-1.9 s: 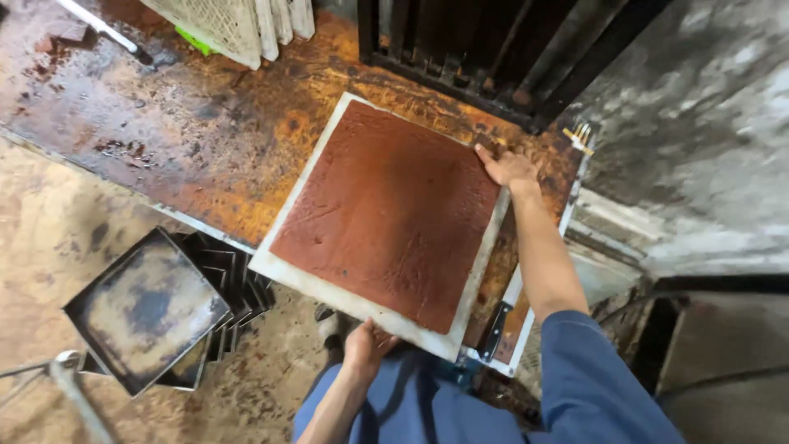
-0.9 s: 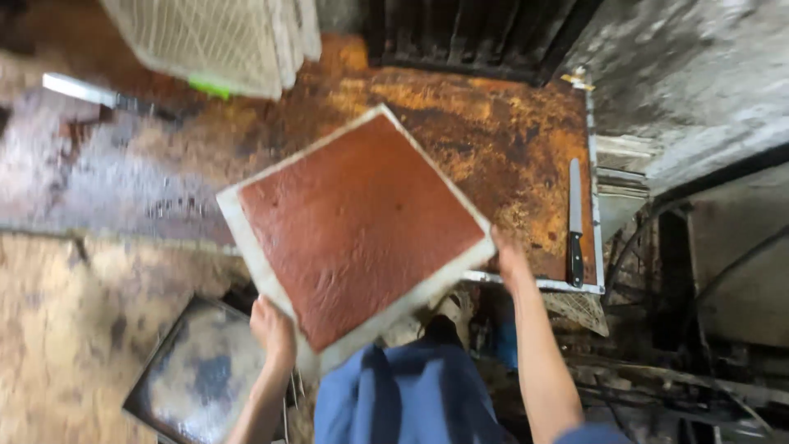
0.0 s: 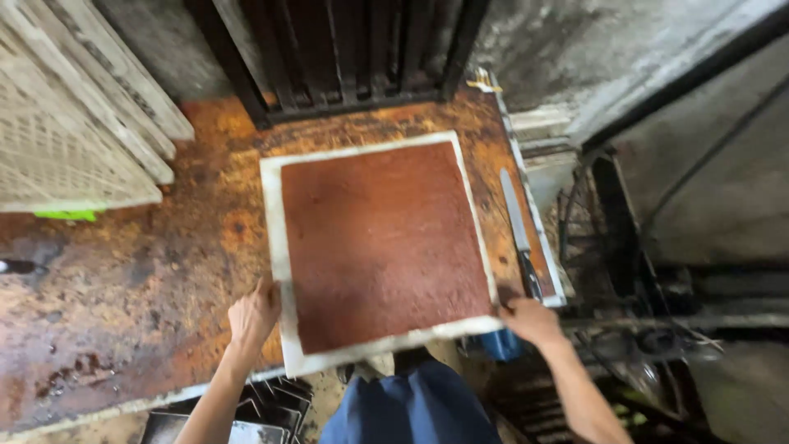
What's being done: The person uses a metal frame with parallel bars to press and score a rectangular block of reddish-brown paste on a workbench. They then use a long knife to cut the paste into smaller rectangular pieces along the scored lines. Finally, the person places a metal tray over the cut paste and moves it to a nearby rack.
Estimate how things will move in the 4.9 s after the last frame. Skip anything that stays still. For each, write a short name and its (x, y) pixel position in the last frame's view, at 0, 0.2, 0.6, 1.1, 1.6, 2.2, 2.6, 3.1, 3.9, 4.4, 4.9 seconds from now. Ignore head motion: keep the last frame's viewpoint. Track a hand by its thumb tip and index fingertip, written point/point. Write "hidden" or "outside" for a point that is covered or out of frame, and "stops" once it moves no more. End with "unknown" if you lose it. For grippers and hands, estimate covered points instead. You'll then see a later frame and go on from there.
black metal frame with parallel bars: hidden hidden outside outside (564, 5) (379, 244) (374, 246) (372, 240) (376, 254) (375, 243) (377, 246)
black metal frame with parallel bars: (345, 47) (345, 47) outside (251, 5) (386, 135) stops
left hand: (273, 277)/(264, 289) (227, 189)/(219, 196) outside (85, 40)/(52, 19) outside (240, 380)/(245, 333) (294, 354)/(288, 363) (292, 367)/(265, 372) (290, 361)/(297, 362) (302, 363)/(279, 361) (336, 351)/(318, 320)
right hand: (494, 290)/(508, 307) (536, 184)/(538, 175) outside unknown

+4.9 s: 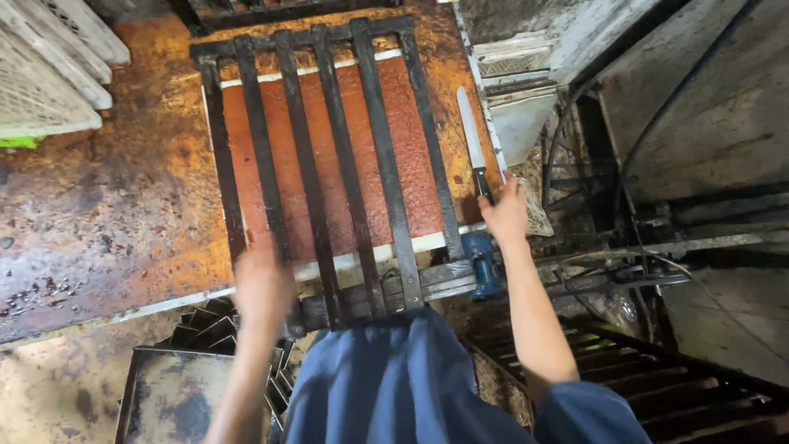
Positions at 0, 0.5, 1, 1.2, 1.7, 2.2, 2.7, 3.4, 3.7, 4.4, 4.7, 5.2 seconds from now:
long knife with black handle: (476, 158) (460, 166) (457, 165) (453, 167) (451, 168) (447, 168) (460, 147) (379, 103) (375, 110) (377, 130) (380, 137) (379, 152)
left hand: (288, 271)/(263, 237) (255, 200)/(215, 196) (233, 199)/(226, 211) (232, 202)/(212, 199) (238, 234)/(224, 245) (243, 257)/(225, 274) (294, 254)/(277, 238) (389, 251)/(376, 210) stops
right hand: (481, 199)/(505, 175) (447, 189)/(449, 180) (440, 194)/(444, 181) (447, 198)/(454, 187) (443, 198)/(451, 187) (447, 197)/(453, 182) (452, 160)/(460, 155) (361, 109)/(372, 105) (367, 115)/(374, 86) (370, 135)/(374, 102) (374, 141)/(377, 109) (372, 157)/(376, 122)

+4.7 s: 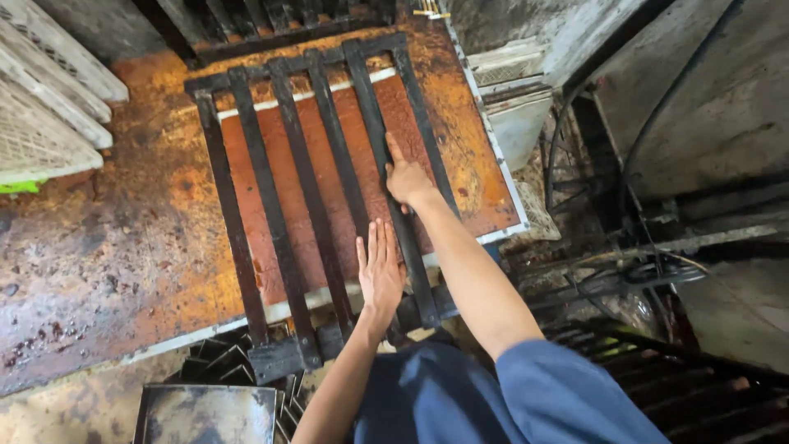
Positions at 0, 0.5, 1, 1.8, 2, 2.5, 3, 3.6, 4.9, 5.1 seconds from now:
long knife with black handle: (391, 160) (392, 176) (400, 203) (401, 240) (418, 289) (427, 311) (428, 348) (451, 331) (330, 152) (336, 156)
left hand: (402, 268)/(388, 225) (402, 270)/(387, 227) (403, 265)/(387, 223) (399, 267)/(385, 222) (401, 266)/(387, 223) (403, 267)/(387, 224) (403, 265)/(388, 224) (369, 288)/(357, 245) (361, 284)/(350, 238) (361, 281)/(351, 236)
right hand: (385, 165)/(385, 133) (384, 182)/(386, 146) (389, 207)/(393, 171) (396, 268)/(397, 225) (410, 297)/(411, 254) (420, 324)/(419, 278) (418, 374)/(416, 323) (453, 370)/(449, 346) (318, 161)/(324, 123) (327, 161)/(331, 127)

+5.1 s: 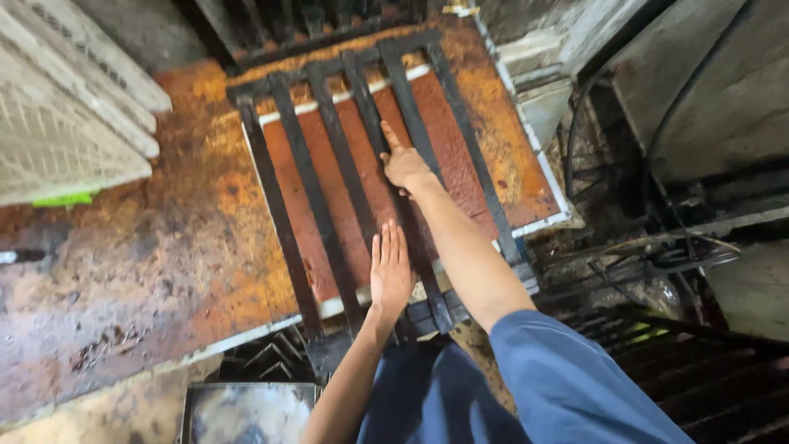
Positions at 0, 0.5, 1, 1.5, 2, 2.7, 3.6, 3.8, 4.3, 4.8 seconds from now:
long knife with black handle: (386, 150) (393, 174) (392, 178) (398, 198) (404, 204) (419, 263) (451, 331) (460, 346) (345, 151) (348, 130)
left hand: (410, 273)/(400, 229) (412, 274)/(399, 229) (410, 267)/(399, 229) (408, 266)/(398, 228) (411, 265)/(401, 228) (412, 263)/(401, 227) (416, 267)/(400, 227) (413, 260)/(400, 226) (379, 295)/(358, 250) (336, 146)/(328, 113)
right hand: (378, 157)/(380, 122) (387, 179)/(388, 144) (383, 187)/(383, 149) (392, 204)/(391, 167) (397, 211)/(400, 178) (414, 269)/(413, 232) (455, 375)/(447, 326) (470, 396)/(465, 346) (336, 189)/(338, 150) (343, 152)/(346, 122)

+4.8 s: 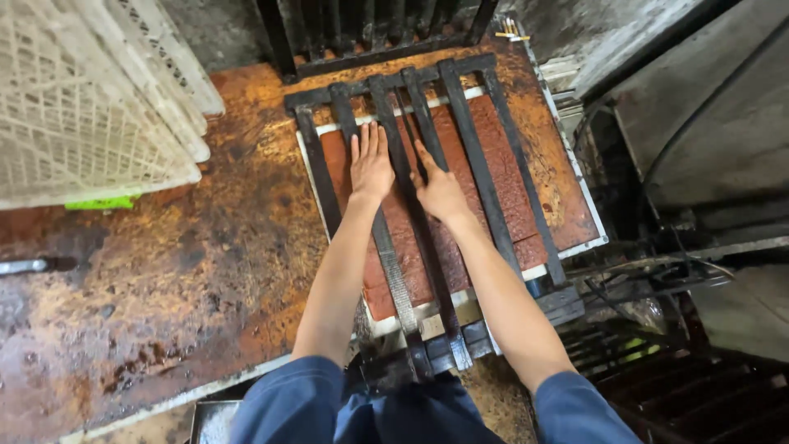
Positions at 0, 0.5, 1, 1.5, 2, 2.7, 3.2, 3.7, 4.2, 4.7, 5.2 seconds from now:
long knife with black handle: (414, 150) (406, 157) (414, 182) (415, 185) (420, 208) (437, 254) (447, 293) (455, 317) (456, 321) (463, 339) (484, 401)
left hand: (387, 163)/(381, 129) (387, 154)/(380, 130) (383, 155)/(378, 129) (381, 158)/(377, 129) (394, 196)/(388, 168) (428, 304)/(411, 265) (426, 297)/(410, 262) stops
right hand: (408, 173)/(412, 142) (405, 166)/(406, 137) (411, 190)/(412, 159) (410, 194)/(412, 163) (418, 218)/(419, 187) (422, 265)/(424, 223) (434, 305)/(434, 263) (442, 332)/(443, 288) (441, 334)/(443, 291) (450, 354)/(452, 310) (481, 438)/(472, 385)

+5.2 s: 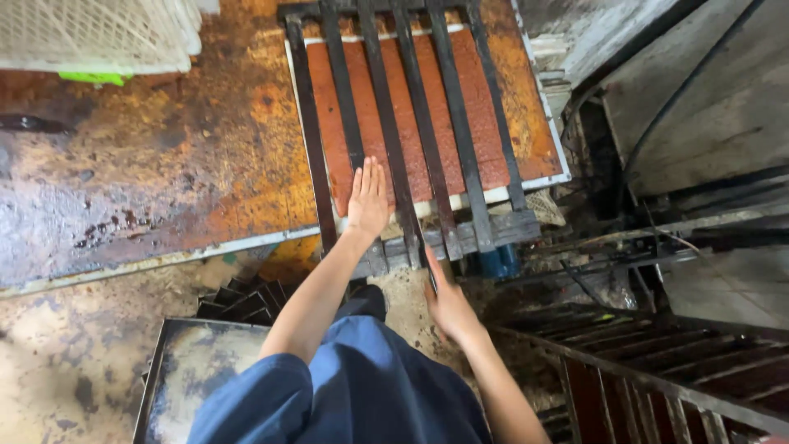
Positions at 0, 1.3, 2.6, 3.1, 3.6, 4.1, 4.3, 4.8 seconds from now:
long knife with black handle: (427, 259) (345, 70) (346, 93) (351, 120) (355, 127) (364, 166) (365, 167) (365, 178)
left hand: (395, 207)/(380, 167) (355, 221)/(347, 165) stops
right hand: (419, 290)/(417, 246) (339, 76)/(345, 48) (336, 96)/(344, 65) (345, 123)/(351, 96) (345, 131)/(352, 103) (354, 172)/(361, 135) (355, 176)/(361, 136) (350, 188)/(358, 145)

